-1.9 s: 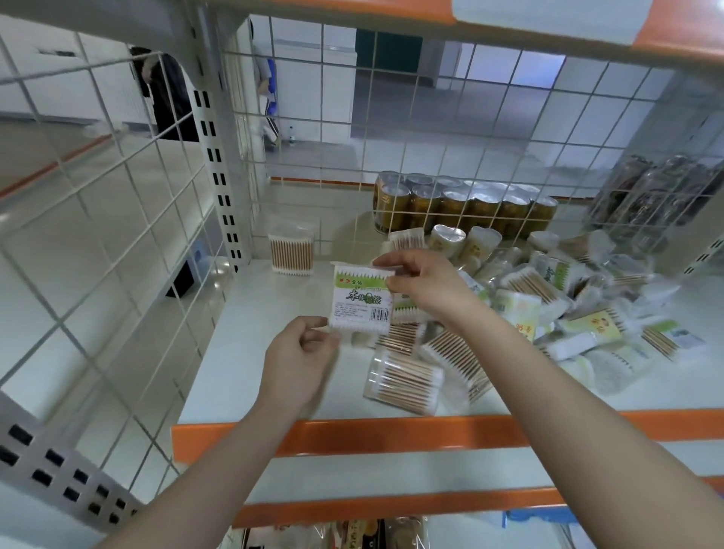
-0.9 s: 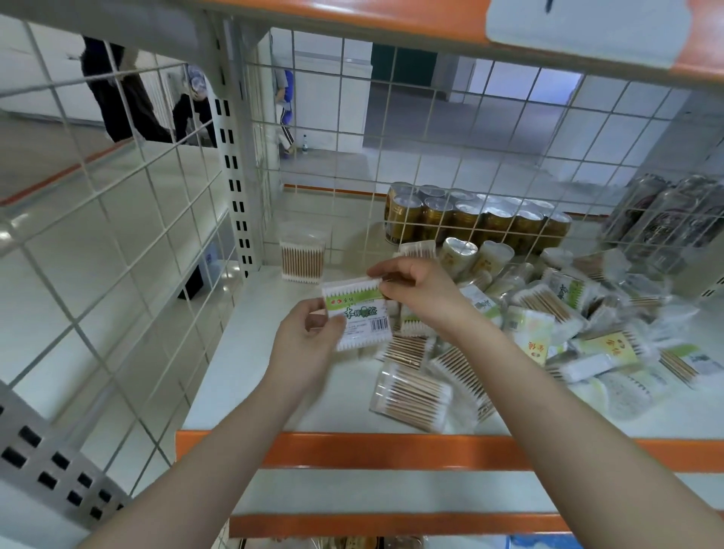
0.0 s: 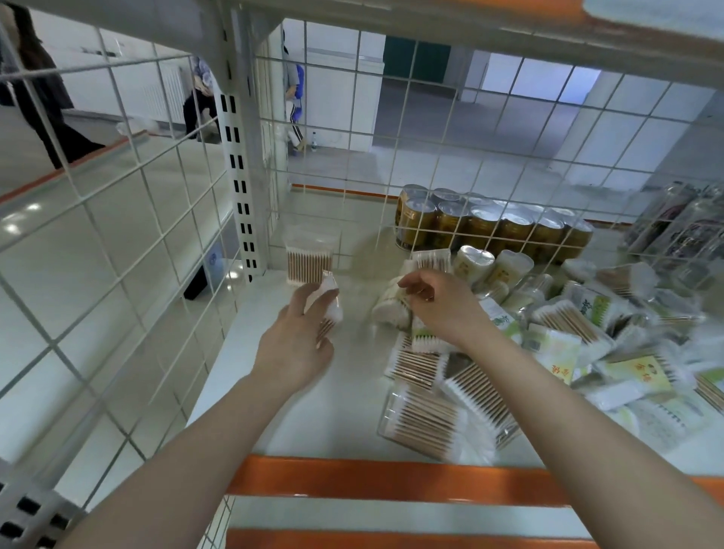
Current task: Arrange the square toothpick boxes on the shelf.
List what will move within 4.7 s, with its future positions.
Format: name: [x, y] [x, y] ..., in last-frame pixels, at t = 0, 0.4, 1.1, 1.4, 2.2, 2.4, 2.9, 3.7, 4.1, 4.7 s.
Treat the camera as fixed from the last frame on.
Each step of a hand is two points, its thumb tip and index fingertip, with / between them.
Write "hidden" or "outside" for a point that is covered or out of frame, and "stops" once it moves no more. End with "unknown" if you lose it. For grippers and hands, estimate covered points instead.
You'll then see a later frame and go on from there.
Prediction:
green-label cotton swab pack: [325, 306] [313, 305] [311, 279] [315, 273] [308, 273] stops
green-label cotton swab pack: [433, 335] [433, 335] [433, 335] [433, 335] [433, 335] [437, 331] [431, 333] [397, 304] [375, 304] [356, 299]
left hand: [327, 333]/[333, 284] [300, 335]/[305, 290] [296, 305]/[301, 268] [303, 302]/[304, 264] [373, 311]/[377, 284] [376, 335]/[379, 305] [361, 348]/[366, 323] [389, 359]/[370, 331] [388, 337]/[361, 319] [334, 311]/[334, 300]
right hand: [410, 293]/[396, 283] [408, 290]/[397, 281] [405, 296]/[394, 287] [405, 297]/[395, 291] [438, 303]/[428, 281] [435, 338]/[426, 296] [415, 356]/[417, 306] [376, 300]/[407, 255] [364, 284]/[376, 269] [385, 291]/[385, 300]

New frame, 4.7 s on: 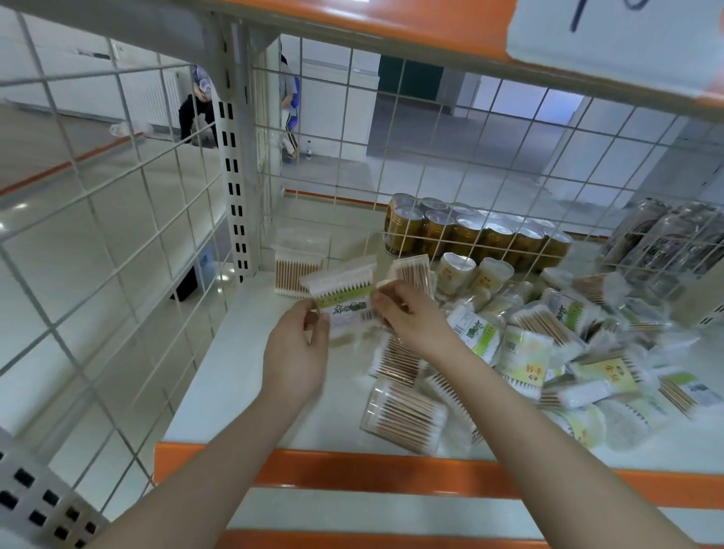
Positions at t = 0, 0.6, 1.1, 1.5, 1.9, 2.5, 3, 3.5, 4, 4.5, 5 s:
green-label cotton swab pack: [343, 298] [345, 315] [345, 316] [285, 300] [307, 302] [295, 296] [296, 292] [299, 281] stops
green-label cotton swab pack: [474, 332] [474, 332] [474, 332] [474, 332] [474, 332] [474, 332] [474, 332] [474, 332] [474, 332] [456, 324] [444, 315]
left hand: [322, 309]/[323, 299] [313, 312]/[319, 303] [326, 326]/[317, 310] [292, 325]/[272, 320] [304, 330]/[305, 283] [290, 339]/[302, 296] [283, 316]/[288, 272] [292, 317]/[295, 276] [312, 284]/[314, 241] [351, 321]/[358, 296] [337, 340]/[343, 325]
right hand: [371, 291]/[371, 300] [372, 303]/[382, 329] [375, 310]/[367, 307] [392, 312]/[374, 308] [391, 311]/[377, 306] [391, 308]/[376, 303] [390, 311]/[378, 302] [395, 314]/[385, 305] [411, 311]/[397, 302] [435, 328]/[445, 318] [420, 320]/[426, 301]

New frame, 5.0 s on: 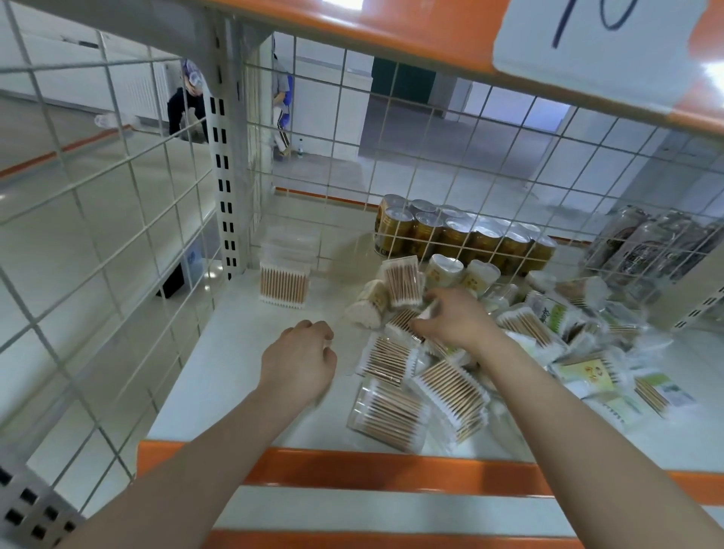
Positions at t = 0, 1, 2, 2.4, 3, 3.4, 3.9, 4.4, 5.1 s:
green-label cotton swab pack: [431, 316] [359, 302] [339, 329] [338, 329] [330, 325] [268, 304] [292, 310] [288, 307] [290, 294]
left hand: [325, 339]/[332, 324] [351, 323]/[341, 309] [313, 303]/[303, 296] [309, 302]/[307, 292] [304, 299]/[304, 290] [273, 316]/[265, 307] [285, 339]/[303, 303] [279, 343]/[288, 303] [273, 323]/[281, 283]
right hand: [408, 320]/[414, 302] [371, 264]/[379, 299] [378, 334]/[369, 343] [369, 338]/[363, 337] [359, 336]/[346, 320] [378, 322]/[366, 308] [383, 319]/[371, 307] [384, 315]/[374, 301] [405, 311]/[392, 300]

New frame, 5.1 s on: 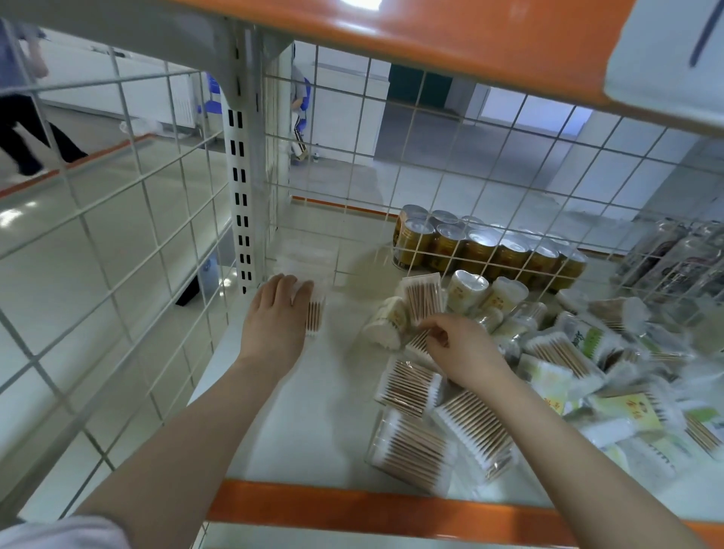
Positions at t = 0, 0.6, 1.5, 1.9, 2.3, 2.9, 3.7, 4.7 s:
green-label cotton swab pack: [474, 427] [474, 427] [467, 425] [461, 424] [474, 393] [438, 360] [431, 384] [406, 355]
left hand: [287, 341]/[296, 300] [372, 351]/[384, 331] [406, 392]/[415, 378] [387, 388]/[392, 376] [377, 388]/[385, 374] [371, 387]/[372, 364] [358, 383]/[364, 370] [391, 399]/[385, 369]
right hand: [427, 334]/[413, 321] [469, 329]/[456, 313] [479, 467]/[437, 384] [477, 467]/[431, 391] [488, 439]/[450, 340] [434, 407]/[430, 306] [431, 402]/[418, 347] [429, 341]/[421, 313]

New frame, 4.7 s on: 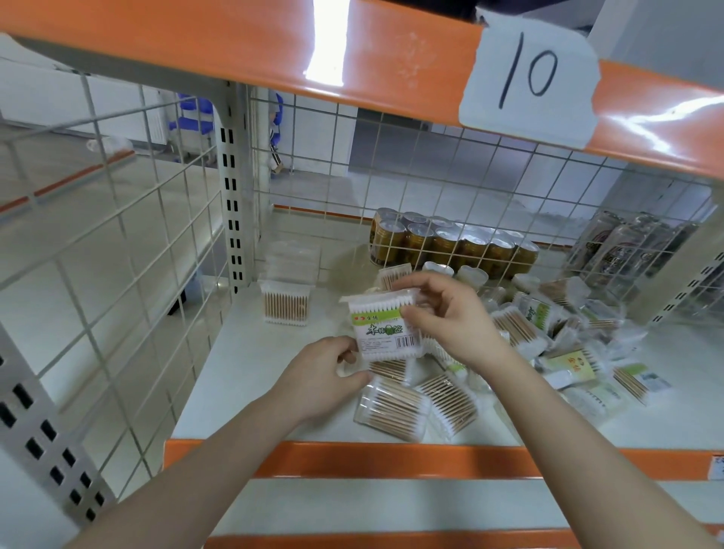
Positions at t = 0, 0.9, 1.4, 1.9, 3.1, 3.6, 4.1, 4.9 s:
green-label cotton swab pack: [384, 325] [373, 331] [368, 334] [377, 325] [371, 325] [351, 329] [352, 272] [340, 276]
left hand: [374, 364]/[367, 343] [343, 350]/[342, 351] [338, 351]/[338, 350] [326, 351]/[327, 341] [285, 332]/[282, 329] [291, 301]/[291, 262] [286, 299]/[289, 256] [287, 291]/[294, 252]
right hand: [401, 310]/[393, 286] [400, 301]/[385, 290] [394, 310]/[381, 296] [402, 308]/[390, 294] [386, 317]/[360, 302] [359, 319]/[351, 305] [356, 258]/[356, 250] [351, 275]/[348, 258]

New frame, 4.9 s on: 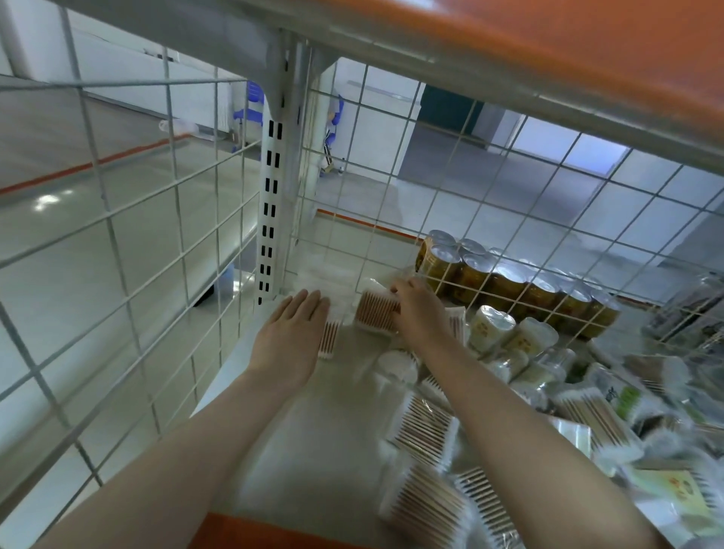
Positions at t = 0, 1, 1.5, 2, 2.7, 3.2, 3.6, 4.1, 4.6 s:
clear square swab box: [427, 508] [427, 508] [427, 508] [427, 508] [427, 508] [427, 508] [425, 509] [371, 479] [323, 428]
left hand: [314, 319]/[329, 274] [320, 317]/[335, 275] [326, 330]/[337, 292] [350, 366]/[359, 338] [389, 401]/[397, 375] [376, 408]/[381, 396] [437, 512]/[424, 448] [368, 469]/[375, 434] [317, 416]/[307, 390]
right hand: [390, 307]/[391, 287] [392, 304]/[392, 280] [391, 306]/[391, 277] [429, 307]/[420, 280] [481, 376]/[475, 340] [444, 425]/[444, 386] [469, 417]/[459, 387] [440, 421]/[434, 382] [408, 441]/[416, 406]

